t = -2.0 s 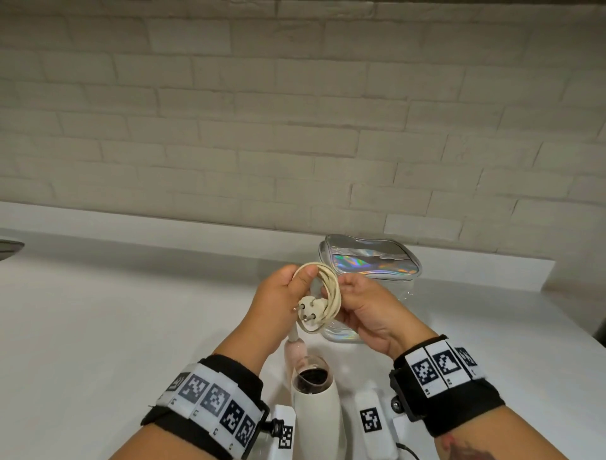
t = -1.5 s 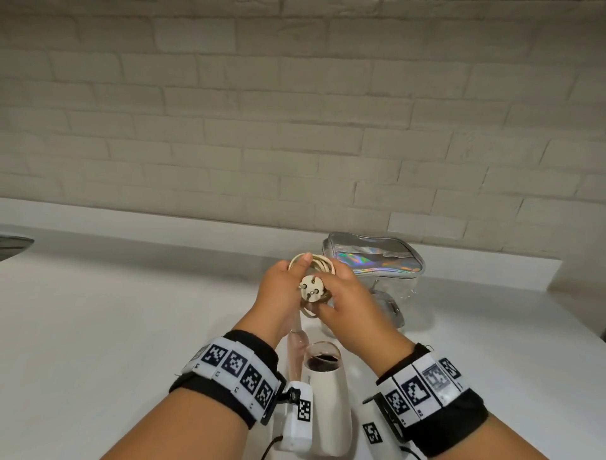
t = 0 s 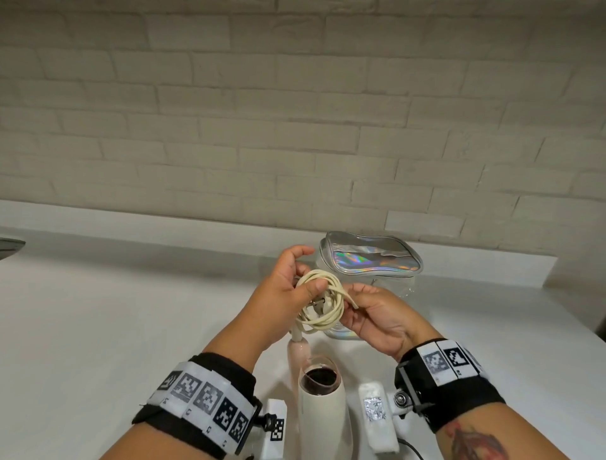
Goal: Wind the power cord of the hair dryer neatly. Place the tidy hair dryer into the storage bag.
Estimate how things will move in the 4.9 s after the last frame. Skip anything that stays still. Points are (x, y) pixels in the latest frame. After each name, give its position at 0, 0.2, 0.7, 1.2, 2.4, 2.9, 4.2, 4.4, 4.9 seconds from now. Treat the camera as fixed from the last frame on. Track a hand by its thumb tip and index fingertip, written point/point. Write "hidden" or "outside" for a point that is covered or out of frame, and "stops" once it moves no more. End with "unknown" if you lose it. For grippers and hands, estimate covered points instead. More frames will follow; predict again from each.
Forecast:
white and pink hair dryer with cord: (320, 381) (321, 380) (320, 381) (320, 375) (311, 359) (316, 364) (362, 282) (372, 298) (369, 320)
clear storage bag with holographic lid: (369, 279) (369, 279) (369, 279) (369, 279) (369, 279) (369, 279) (363, 298) stops
left hand: (323, 280)/(316, 249) (320, 293)/(314, 243) (310, 287)/(315, 258) (318, 280)/(335, 269) (331, 267)/(325, 253) (313, 277)/(311, 289) (357, 267)/(364, 258) (366, 284)/(367, 264) (362, 309)/(348, 311)
right hand: (338, 295)/(330, 291) (341, 292)/(329, 291) (335, 295)/(328, 292) (329, 292)/(315, 272) (323, 294)/(314, 285) (334, 288)/(331, 275) (386, 210)/(388, 219) (372, 218)/(373, 220) (362, 300)/(370, 296)

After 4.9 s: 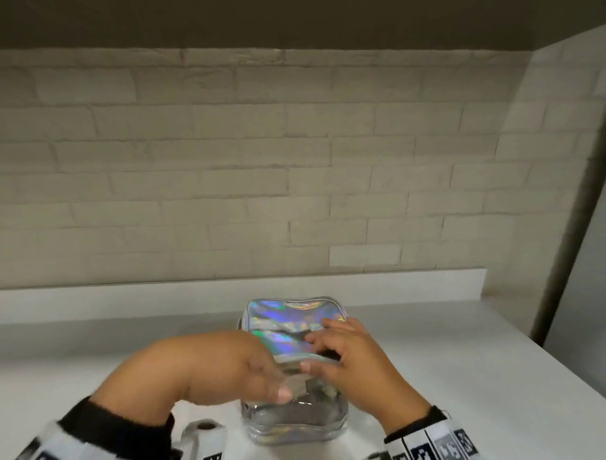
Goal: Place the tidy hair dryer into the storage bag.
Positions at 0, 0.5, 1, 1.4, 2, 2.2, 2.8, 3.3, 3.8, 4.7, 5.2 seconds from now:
white and pink hair dryer with cord: (297, 400) (297, 400) (312, 416) (317, 402) (299, 391) (304, 393) (308, 389) (298, 381) (296, 380) hidden hidden
clear storage bag with holographic lid: (294, 370) (304, 372) (306, 378) (302, 370) (289, 370) (279, 364) (275, 352) (284, 352) (285, 353) (277, 348) (291, 352)
left hand: (292, 393)/(283, 390) (312, 308)/(298, 309) (315, 313)/(308, 315) (300, 299)/(294, 302) (326, 326)/(322, 296) (329, 352)/(326, 326) (292, 351)/(306, 344) (315, 339)/(320, 309) (290, 335)/(313, 309) (327, 319)/(317, 322) (300, 288)/(287, 305)
right hand: (298, 372)/(310, 360) (334, 293)/(328, 293) (328, 315)/(317, 312) (347, 299)/(338, 298) (339, 331)/(330, 327) (337, 324)/(332, 329) (332, 322)/(330, 332) (342, 322)/(340, 331) (331, 341)/(330, 349) (307, 366)/(310, 377) (282, 356)/(273, 347)

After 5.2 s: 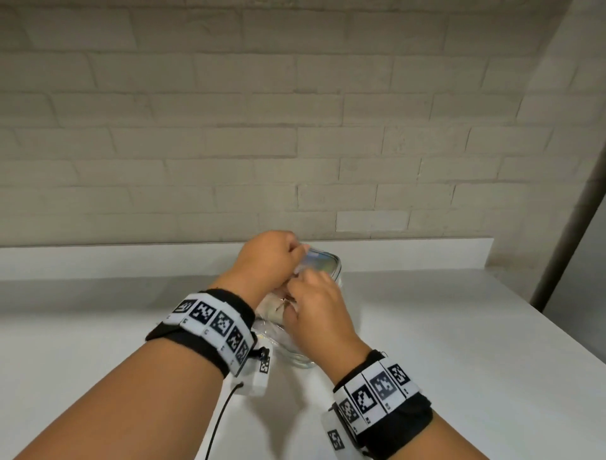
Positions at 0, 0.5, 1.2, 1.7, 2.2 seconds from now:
white and pink hair dryer with cord: hidden hidden (299, 334) (287, 337) (275, 373)
clear storage bag with holographic lid: (301, 305) (290, 300) (308, 316) (316, 314) (303, 345)
left hand: (309, 247)/(297, 263) (295, 301)/(286, 319) (248, 298)/(253, 304) (255, 294)/(257, 301) (251, 278)/(253, 284)
right hand: (292, 310)/(283, 302) (300, 306)/(292, 297) (320, 314)/(313, 292) (284, 324)/(284, 305) (269, 350)/(274, 352)

